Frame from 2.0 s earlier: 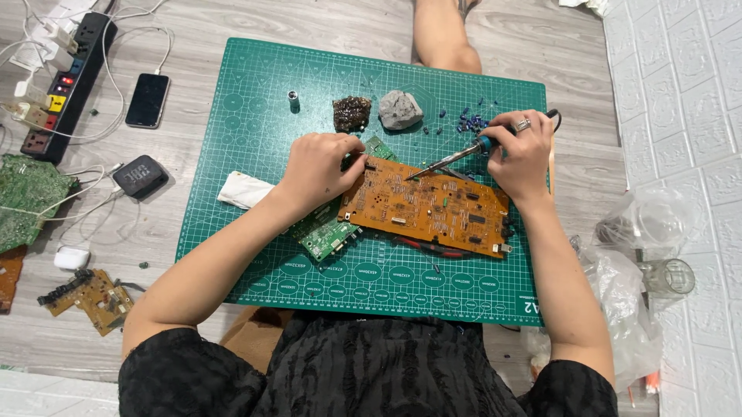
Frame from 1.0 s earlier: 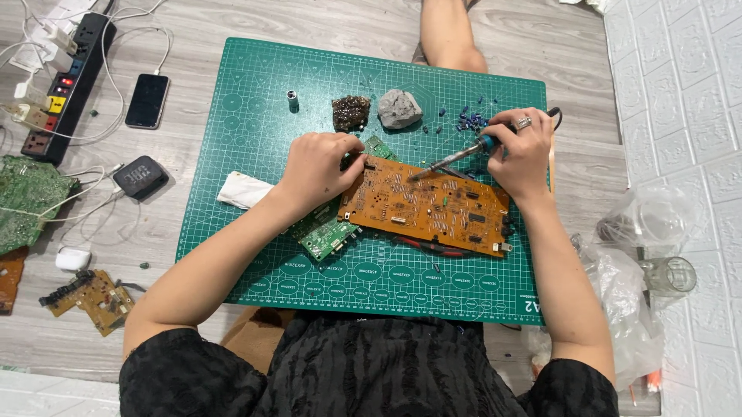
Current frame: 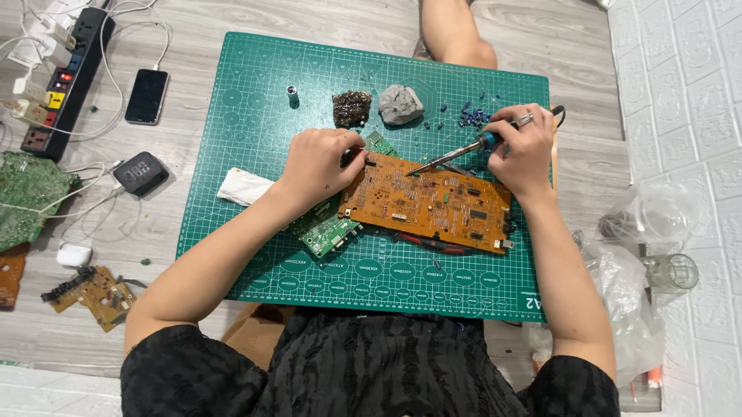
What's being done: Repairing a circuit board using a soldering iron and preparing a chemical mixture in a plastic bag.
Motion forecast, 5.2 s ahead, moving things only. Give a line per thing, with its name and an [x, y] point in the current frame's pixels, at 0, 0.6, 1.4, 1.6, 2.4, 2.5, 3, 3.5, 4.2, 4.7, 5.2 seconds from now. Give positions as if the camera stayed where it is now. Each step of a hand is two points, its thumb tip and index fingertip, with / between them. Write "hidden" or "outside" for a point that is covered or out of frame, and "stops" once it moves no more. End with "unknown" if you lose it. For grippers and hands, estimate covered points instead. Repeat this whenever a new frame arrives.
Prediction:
left hand: [364, 147]/[358, 151] [363, 147]/[358, 150] [363, 148]/[358, 151] [364, 148]/[358, 151] [364, 148]/[359, 151] [364, 148]/[359, 151] [364, 153]/[359, 152] [360, 152]/[357, 153] [363, 149]/[358, 151] [348, 140]/[365, 127] [261, 93]/[325, 46]

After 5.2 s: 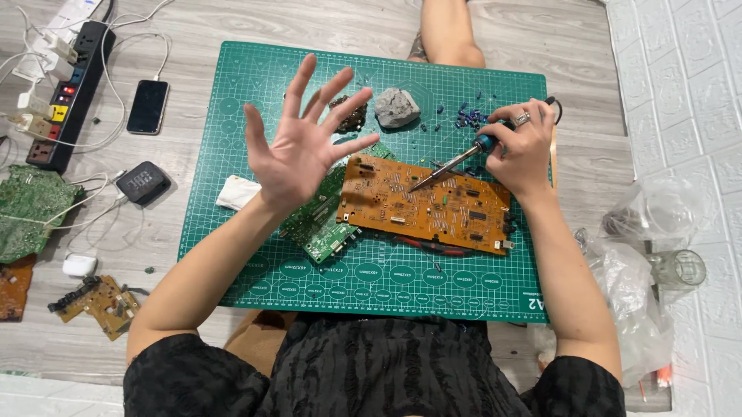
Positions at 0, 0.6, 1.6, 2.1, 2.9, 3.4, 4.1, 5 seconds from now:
left hand: [251, 104]/[313, 54] [302, 114]/[336, 91] [367, 158]/[372, 138] [373, 174]/[376, 155] [369, 157]/[360, 157] [362, 153]/[362, 147] [478, 329]/[465, 311] [408, 318]/outside

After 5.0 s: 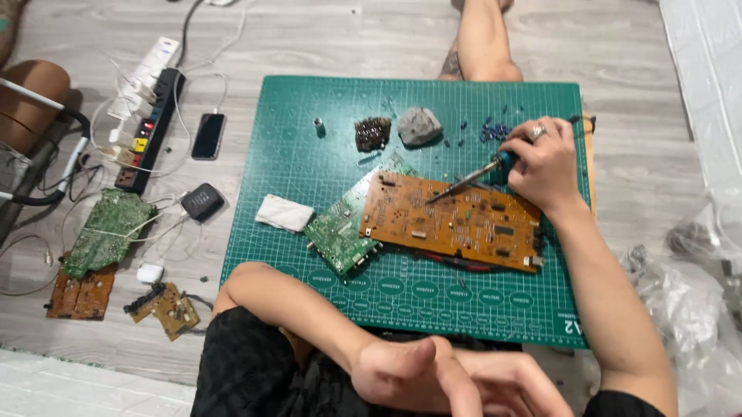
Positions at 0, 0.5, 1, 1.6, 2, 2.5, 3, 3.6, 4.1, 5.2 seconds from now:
left hand: [422, 334]/outside [405, 331]/outside [403, 313]/[470, 382] [505, 340]/[496, 325] [397, 177]/[390, 193] [393, 177]/[391, 145] [397, 180]/[395, 151] [395, 177]/[398, 157] [395, 179]/[397, 158] [398, 178]/[396, 165]
right hand: [524, 152]/[504, 151] [522, 158]/[504, 155] [526, 157]/[507, 152] [519, 153]/[500, 146] [522, 136]/[501, 140] [517, 137]/[499, 145] [525, 144]/[503, 146] stops

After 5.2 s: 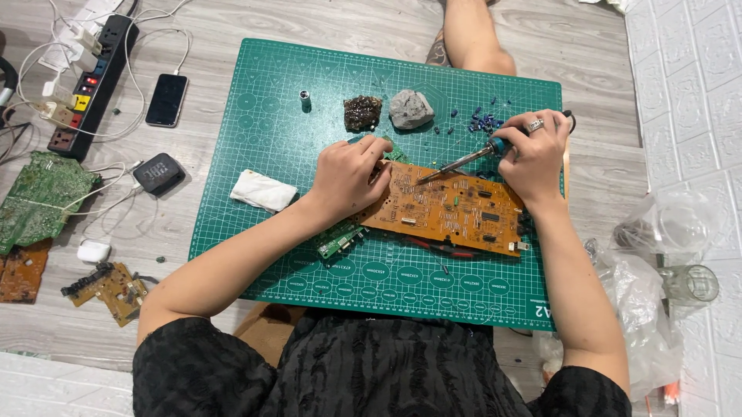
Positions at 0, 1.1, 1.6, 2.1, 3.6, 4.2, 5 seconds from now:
soldering iron with teal handle: [493, 147] [498, 155] stops

